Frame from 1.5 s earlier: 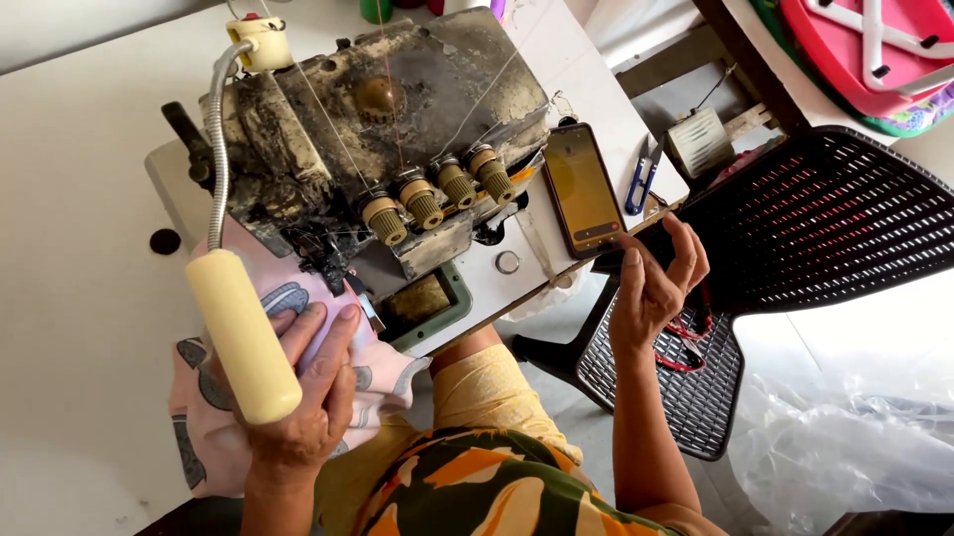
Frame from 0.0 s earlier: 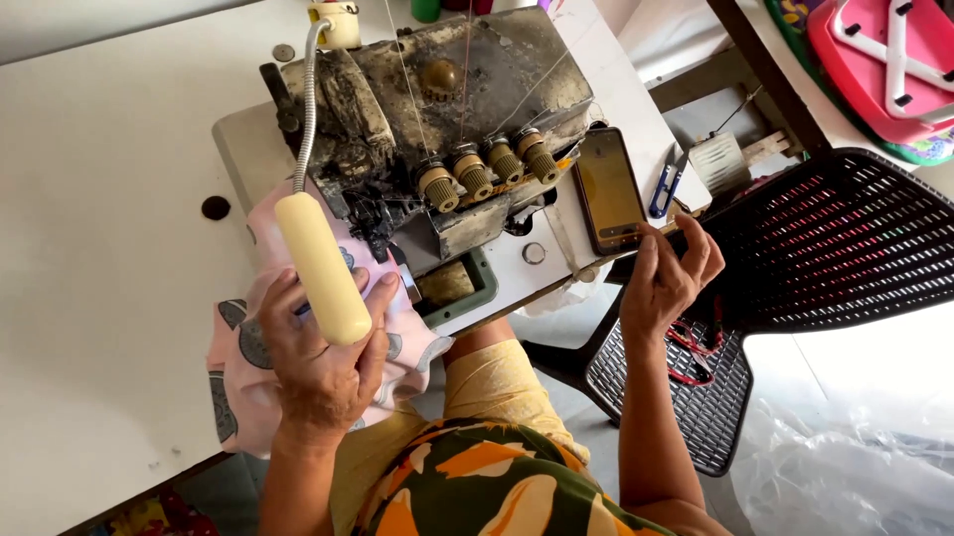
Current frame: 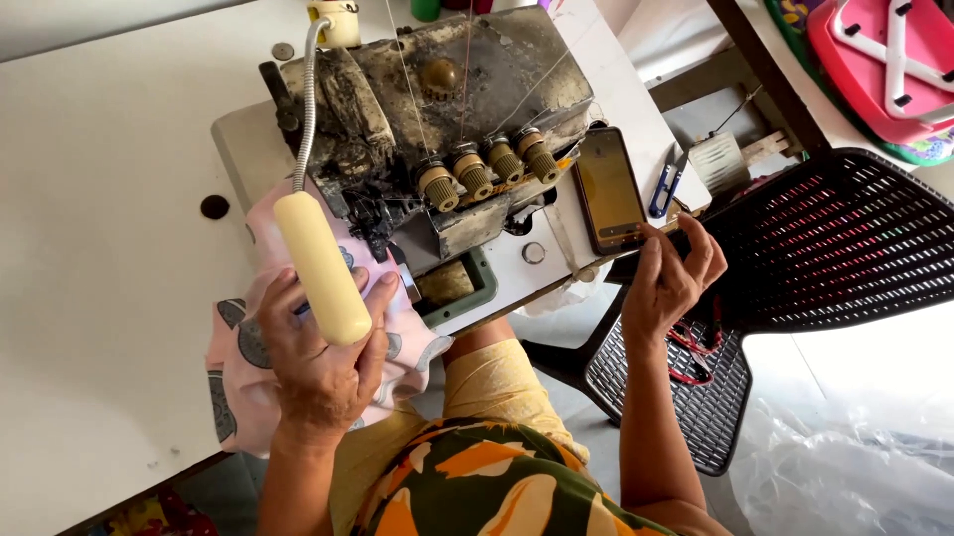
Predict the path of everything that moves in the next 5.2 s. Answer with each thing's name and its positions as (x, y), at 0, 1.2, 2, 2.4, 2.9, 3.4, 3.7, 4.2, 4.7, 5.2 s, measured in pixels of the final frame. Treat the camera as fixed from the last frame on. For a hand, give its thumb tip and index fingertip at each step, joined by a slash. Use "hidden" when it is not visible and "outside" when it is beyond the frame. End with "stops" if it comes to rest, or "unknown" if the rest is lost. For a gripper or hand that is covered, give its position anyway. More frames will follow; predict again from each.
pink cookie-print fabric: (306, 320) (282, 321) (281, 325) (279, 315) (277, 304) (324, 305) (346, 316) (305, 315) (305, 328) (303, 327)
left hand: (375, 314)/(387, 277) (373, 319)/(372, 319) (376, 326)/(378, 307) (366, 320)/(370, 292) (354, 306)/(355, 269) (335, 291)/(336, 258) (290, 362)/(252, 319) (347, 387)/(336, 369) (432, 398)/(423, 392) (430, 418)/(426, 414)
right hand: (654, 238)/(641, 226) (413, 342)/(411, 325) (422, 354)/(423, 351) (428, 350)/(432, 349) (432, 331)/(436, 329) (421, 324)/(426, 314) (435, 361)/(433, 342) (437, 399)/(432, 377) (448, 392)/(437, 374) (429, 426)/(434, 389)

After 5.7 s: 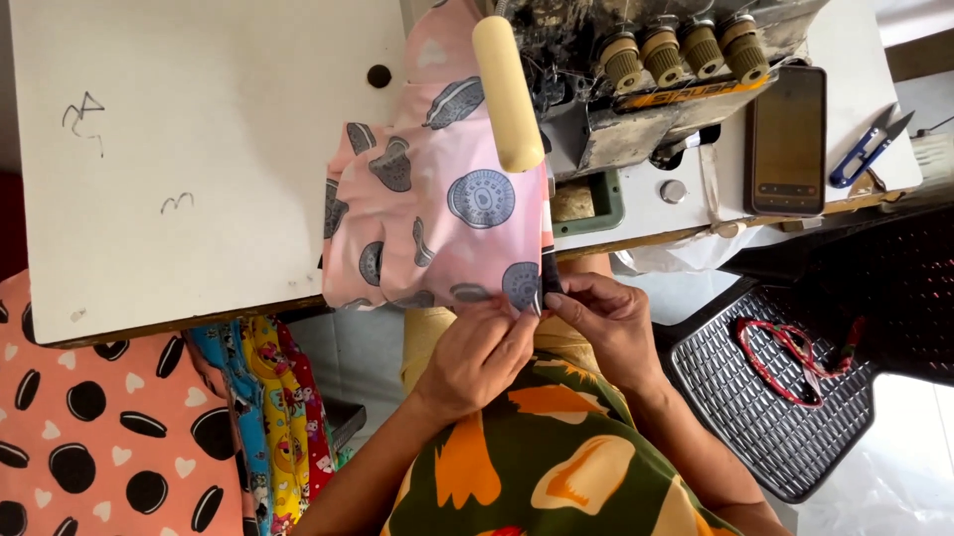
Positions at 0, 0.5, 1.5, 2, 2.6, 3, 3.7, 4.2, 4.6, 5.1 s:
pink cookie-print fabric: (435, 191) (435, 189) (418, 184) (429, 176) (420, 172) (420, 156) (440, 138) (467, 180) (458, 208) (421, 187)
left hand: (530, 325)/(535, 312) (533, 325)/(546, 304) (533, 187)/(524, 174) (537, 161)/(553, 178) (498, 168)/(509, 148) (490, 150)/(502, 132) (495, 97)/(496, 83) (418, 251)/(392, 195) (432, 164)/(397, 128) (547, 243)/(546, 228)
right hand: (541, 300)/(548, 295) (562, 291)/(551, 295) (545, 298)/(549, 283) (563, 296)/(572, 287) (558, 295)/(566, 282) (558, 283)/(563, 272) (552, 231)/(560, 220) (574, 222)/(587, 200) (556, 228)/(571, 210) (560, 236)/(571, 207)

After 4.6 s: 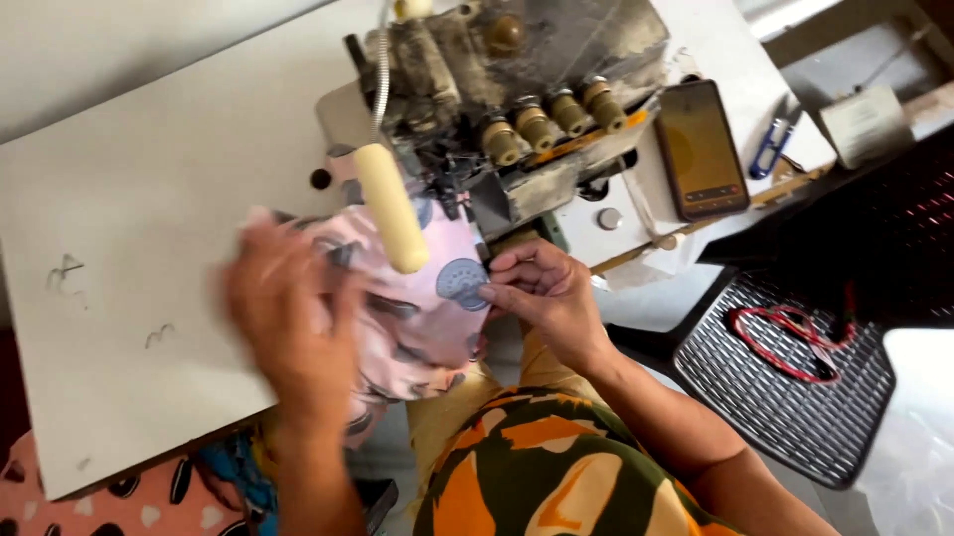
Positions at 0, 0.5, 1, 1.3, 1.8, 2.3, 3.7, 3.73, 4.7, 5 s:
pink cookie-print fabric: (391, 298) (357, 284) (357, 283) (356, 284) (348, 284) (347, 279) (342, 275) (344, 272) (395, 275) (398, 270)
left hand: (360, 263)/(314, 246) (483, 307)/(475, 296) (472, 303)/(474, 296) (469, 314)/(479, 304) (472, 313)/(480, 306) (491, 304)/(486, 284) (481, 296)/(474, 266) (490, 301)/(480, 268) (508, 308)/(512, 293) (508, 311)/(513, 293)
right hand: (487, 292)/(498, 271) (496, 296)/(500, 267) (491, 300)/(496, 270) (501, 294)/(504, 268) (489, 302)/(495, 271) (488, 292)/(495, 265) (501, 291)/(513, 274) (503, 290)/(513, 274) (525, 287)/(512, 265) (520, 285)/(509, 282)

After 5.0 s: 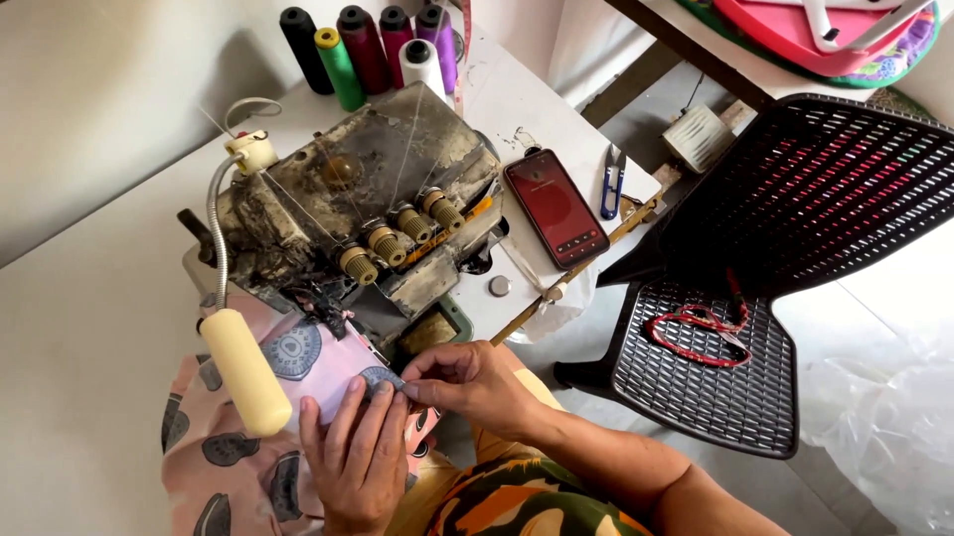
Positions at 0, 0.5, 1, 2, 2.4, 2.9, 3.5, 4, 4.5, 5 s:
pink cookie-print fabric: (276, 417) (300, 387) (300, 387) (289, 392) (198, 445) (183, 452) (173, 454) (177, 449) (189, 445) (182, 453)
left hand: (402, 420)/(404, 399) (411, 416)/(406, 398) (406, 412)/(406, 399) (400, 415)/(393, 391) (374, 411)/(370, 401) (349, 430)/(358, 424) (339, 425)/(353, 416) (370, 430)/(354, 405) (387, 418)/(376, 413) (399, 425)/(348, 419)
right hand: (407, 390)/(398, 388) (409, 388)/(402, 381) (412, 389)/(404, 393) (408, 385)/(416, 392) (397, 397)/(397, 400) (394, 396)/(399, 393) (391, 371)/(389, 386) (389, 388)/(394, 388) (378, 396)/(383, 397) (374, 398)/(379, 395)

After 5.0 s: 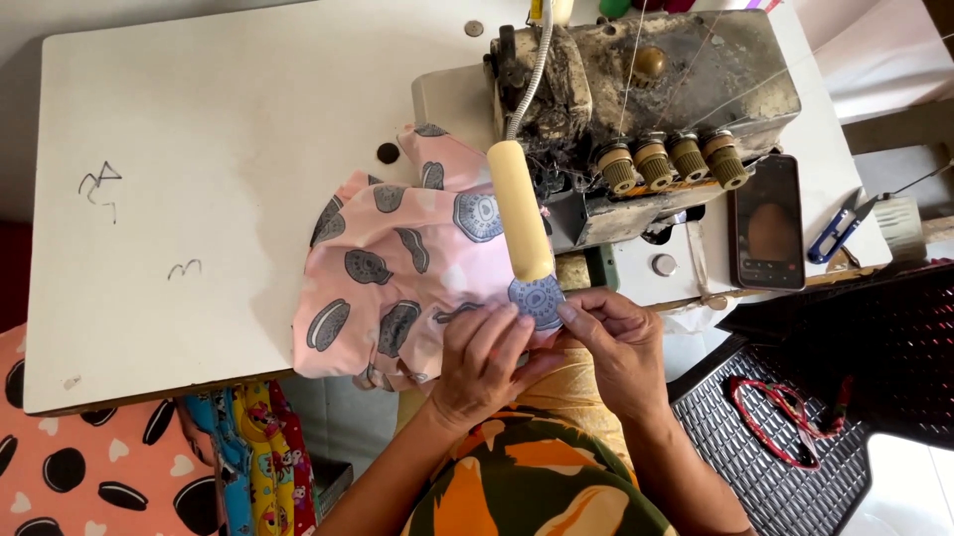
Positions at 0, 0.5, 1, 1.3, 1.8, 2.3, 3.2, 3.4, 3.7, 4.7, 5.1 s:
pink cookie-print fabric: (417, 265) (410, 258) (527, 274) (537, 284) (528, 282) (558, 261) (532, 296) (557, 337) (639, 395) hidden hidden
black plastic chair: (827, 369) (827, 369) (827, 369) (827, 369) (827, 369) (827, 369) (827, 369) (843, 402) (870, 433) (894, 420) (894, 420)
left hand: (553, 346)/(530, 316) (526, 334)/(547, 314) (544, 361)/(560, 323) (549, 355)/(566, 324) (545, 352)/(558, 322) (528, 360)/(548, 322) (511, 345)/(527, 332) (528, 363)/(550, 352) (752, 410)/(769, 400) (827, 285)/(833, 252) unknown
right hand: (553, 310)/(557, 310) (562, 315)/(560, 316) (577, 318)/(572, 326) (583, 321)/(576, 331) (577, 318)/(573, 330) (592, 317)/(575, 322) (663, 420)/(666, 395) (678, 436)/(679, 427) (686, 456)/(688, 455) (699, 290)/(696, 288) (716, 256)/(714, 254)

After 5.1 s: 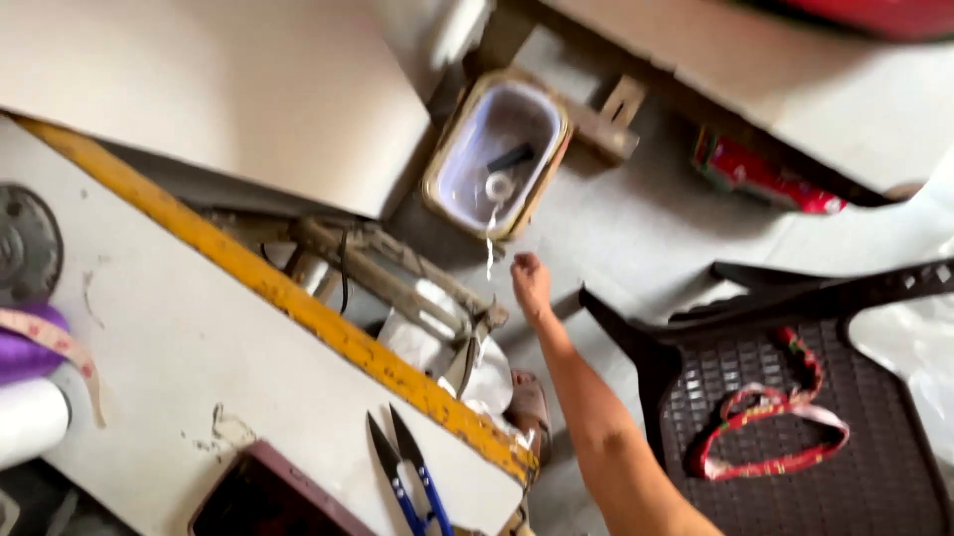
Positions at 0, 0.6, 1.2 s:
black plastic chair: (790, 342) (790, 342) (827, 348)
right hand: (515, 262)/(514, 254) (563, 312)/(567, 285) (658, 525)/(659, 499)

